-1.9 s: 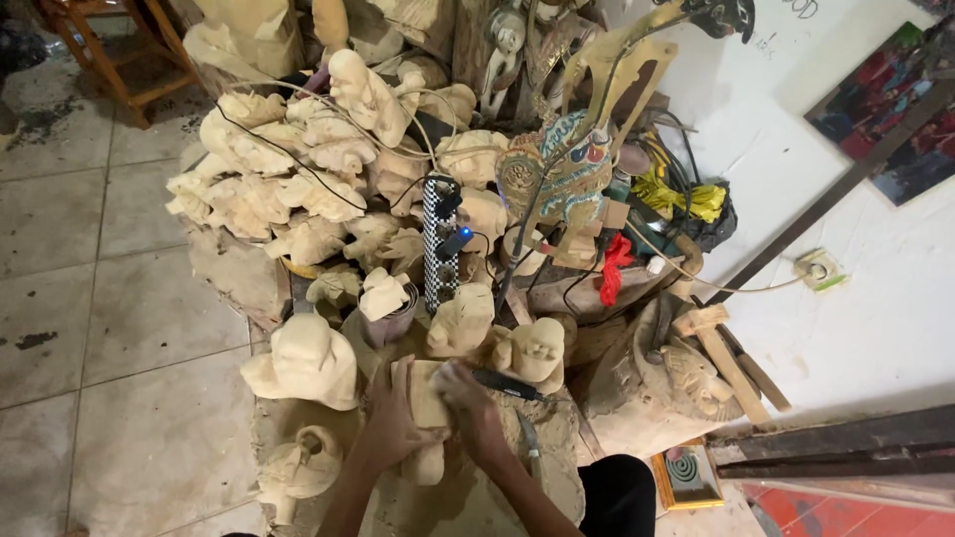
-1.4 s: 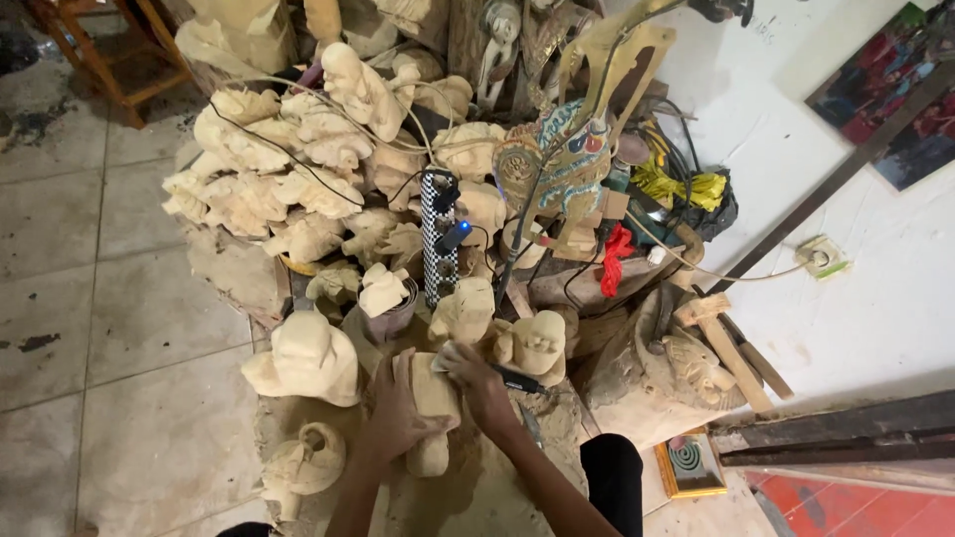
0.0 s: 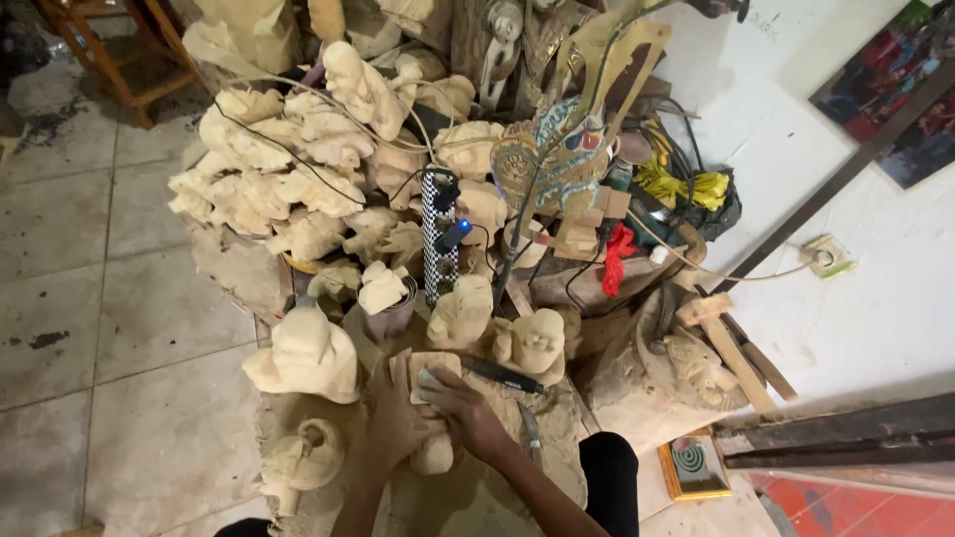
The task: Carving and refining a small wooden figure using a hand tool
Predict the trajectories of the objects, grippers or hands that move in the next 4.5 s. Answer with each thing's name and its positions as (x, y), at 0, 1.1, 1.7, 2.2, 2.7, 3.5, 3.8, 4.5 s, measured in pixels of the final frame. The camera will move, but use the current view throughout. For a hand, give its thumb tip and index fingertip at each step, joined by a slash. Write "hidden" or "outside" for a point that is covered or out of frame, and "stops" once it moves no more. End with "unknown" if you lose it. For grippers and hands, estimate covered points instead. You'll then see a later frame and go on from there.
small grey sandpaper piece: (427, 380) (438, 367) (438, 373) (434, 380) (429, 388) (425, 395) (436, 398) hidden
left hand: (455, 421)/(409, 352) (456, 420)/(411, 357) (453, 421)/(407, 356) (425, 442)/(385, 354) (407, 437)/(388, 364) (448, 423)/(428, 358) (454, 419)/(428, 357) (426, 393)/(407, 348)
right hand: (462, 398)/(429, 377) (449, 382)/(437, 364) (445, 392)/(434, 377) (468, 377)/(457, 363) (440, 407)/(422, 400) (430, 417)/(428, 406) (453, 412)/(441, 388) (451, 407)/(442, 389)

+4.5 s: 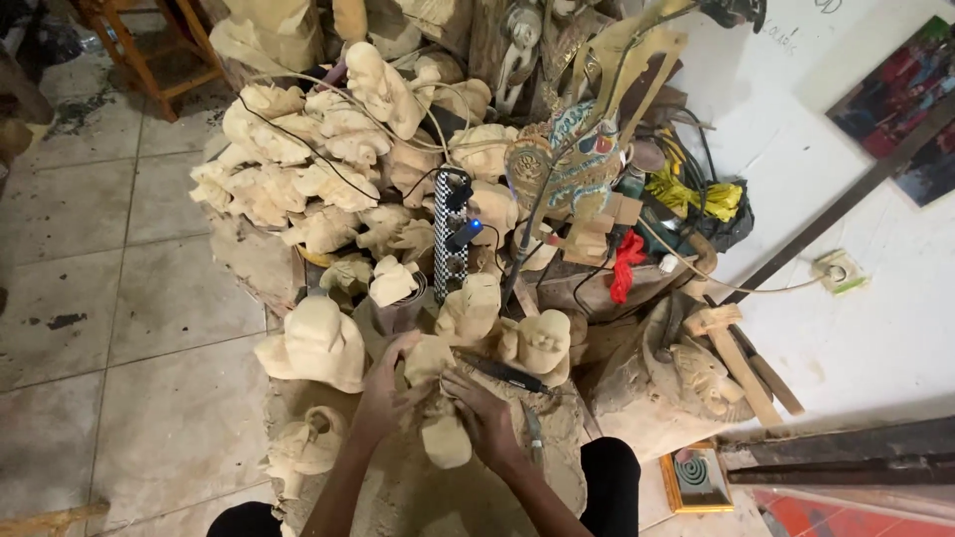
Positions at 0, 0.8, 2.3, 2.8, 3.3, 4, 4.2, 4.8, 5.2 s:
left hand: (433, 379)/(416, 334) (442, 391)/(416, 329) (448, 386)/(418, 341) (446, 389)/(417, 342) (440, 395)/(409, 338) (442, 398)/(403, 344) (435, 392)/(419, 343) (442, 381)/(410, 337) (431, 357)/(409, 352)
right hand: (456, 394)/(449, 377) (470, 361)/(458, 345) (444, 361)/(437, 344) (449, 366)/(439, 349) (431, 384)/(425, 358) (457, 372)/(447, 355) (425, 384)/(417, 370) (494, 360)/(481, 350) (493, 370)/(473, 356)

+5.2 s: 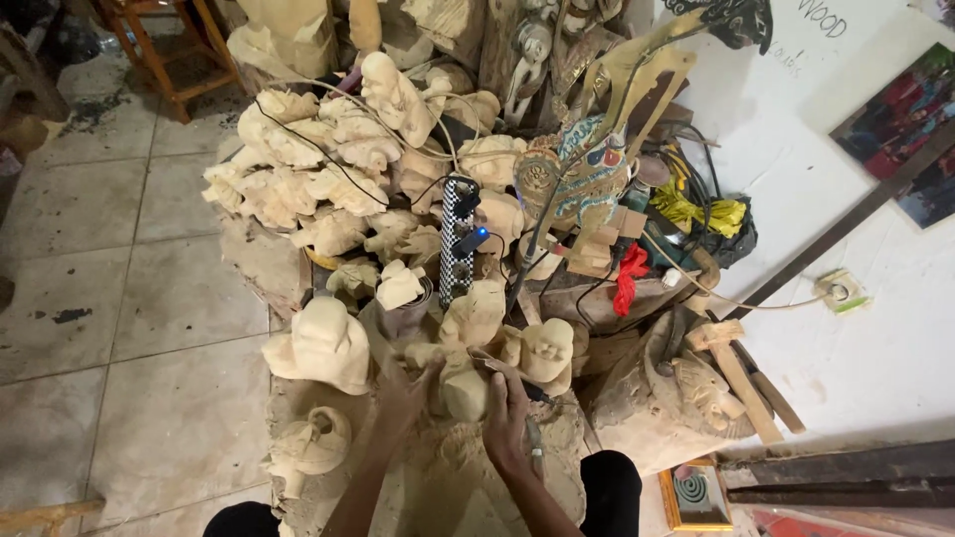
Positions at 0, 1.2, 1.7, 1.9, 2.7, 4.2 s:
small pale wooden figure: (452, 385) (432, 375) (436, 382) (432, 384) (440, 380) (445, 389)
left hand: (436, 359)/(414, 354) (444, 377)/(437, 336) (463, 409)/(449, 351) (450, 399)/(443, 364) (455, 393)/(444, 376) (447, 402)/(429, 364)
right hand: (498, 374)/(479, 359) (440, 376)/(435, 340) (457, 383)/(454, 343) (445, 378)/(443, 356) (457, 387)/(440, 358) (487, 364)/(479, 346)

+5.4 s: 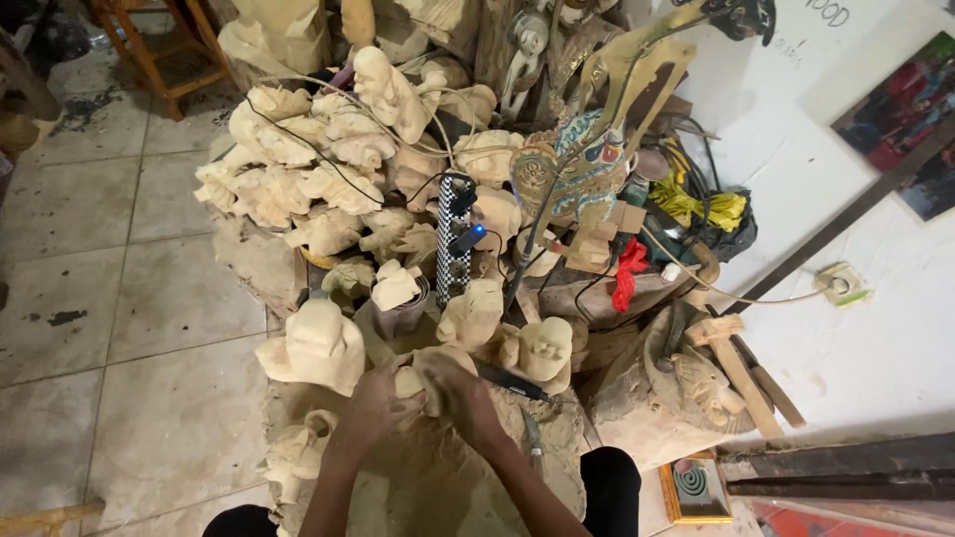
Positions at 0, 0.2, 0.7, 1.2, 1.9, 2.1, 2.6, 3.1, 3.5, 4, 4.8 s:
small grey sandpaper piece: hidden hidden (431, 363) hidden hidden hidden hidden (453, 359) (460, 353) hidden hidden
left hand: (434, 399)/(415, 361) (425, 403)/(416, 361) (437, 414)/(428, 363) (436, 418)/(431, 367) (433, 416)/(422, 364) (422, 409)/(411, 358) (435, 391)/(399, 401) (445, 415)/(421, 352) (451, 402)/(428, 351) stops
right hand: (436, 379)/(429, 369) (442, 361)/(434, 358) (448, 380)/(438, 370) (461, 375)/(453, 368) (472, 367)/(454, 362) (474, 378)/(460, 365) (482, 377)/(471, 360) (449, 380)/(444, 355) (461, 374)/(455, 357) (472, 364)/(454, 352) (472, 365)/(459, 345)

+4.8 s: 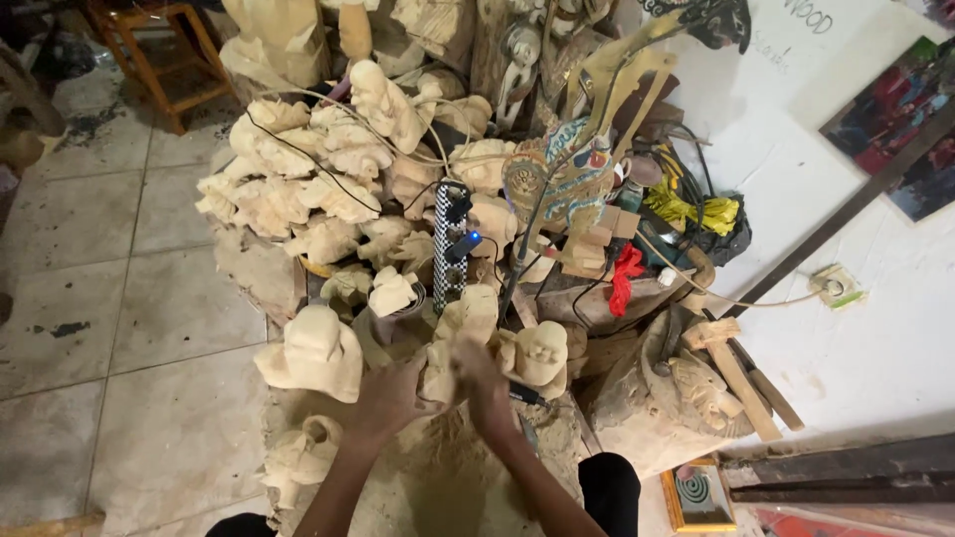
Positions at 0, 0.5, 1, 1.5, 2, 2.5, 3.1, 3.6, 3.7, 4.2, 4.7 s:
small pale wooden figure: (436, 377) (435, 377) (424, 381) (424, 388) (425, 383) (430, 383) (418, 385) stops
left hand: (444, 413)/(425, 352) (444, 414)/(424, 354) (441, 404)/(415, 347) (443, 405)/(421, 385) (434, 431)/(407, 351) (434, 426)/(414, 353) (421, 406)/(388, 358) (433, 415)/(405, 362) (429, 413)/(403, 364) (420, 417)/(399, 360) (433, 405)/(403, 367)
right hand: (465, 369)/(453, 350) (469, 375)/(453, 364) (453, 385)/(441, 366) (452, 384)/(444, 363) (444, 378)/(428, 385) (465, 375)/(452, 354) (460, 384)/(452, 363) (449, 396)/(435, 375) (463, 384)/(447, 367) (459, 379)/(435, 365) (464, 407)/(463, 393)

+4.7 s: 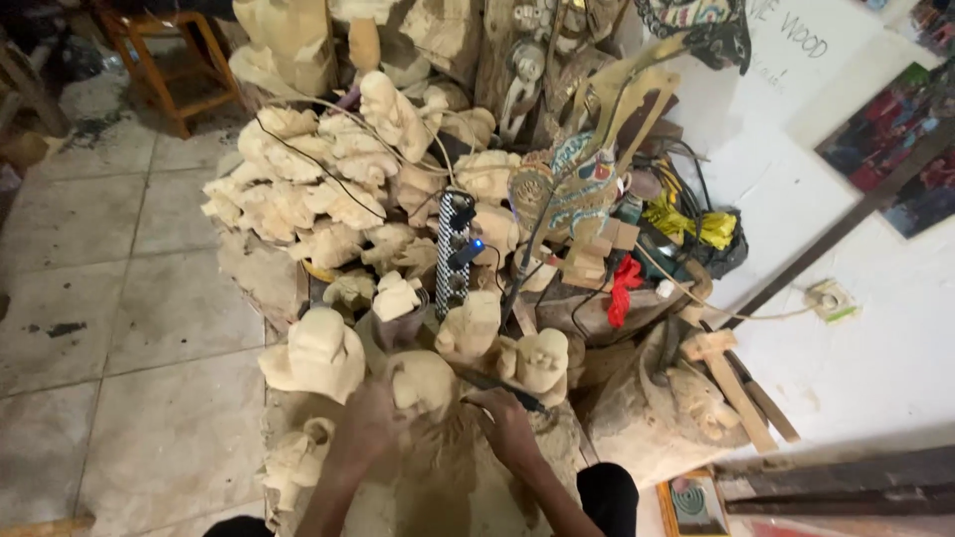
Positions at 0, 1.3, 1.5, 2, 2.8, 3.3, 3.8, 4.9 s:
small pale wooden figure: (419, 383) (431, 373) (441, 372) stops
black rotary carving tool: (506, 391) (504, 375) (499, 377) (494, 371) (485, 364) (496, 379) (487, 384) (483, 390)
left hand: (436, 409)/(406, 371) (453, 381)/(427, 345) (465, 377)/(440, 344) (467, 375)/(445, 340) (466, 367)/(438, 334) (461, 376)/(444, 338) stops
right hand: (465, 412)/(464, 399) (508, 404)/(501, 356) (497, 398)/(494, 364) (490, 399)/(492, 355) (498, 389)/(491, 349) (492, 393)/(496, 386) (483, 389)/(482, 370) (482, 389)/(473, 363)

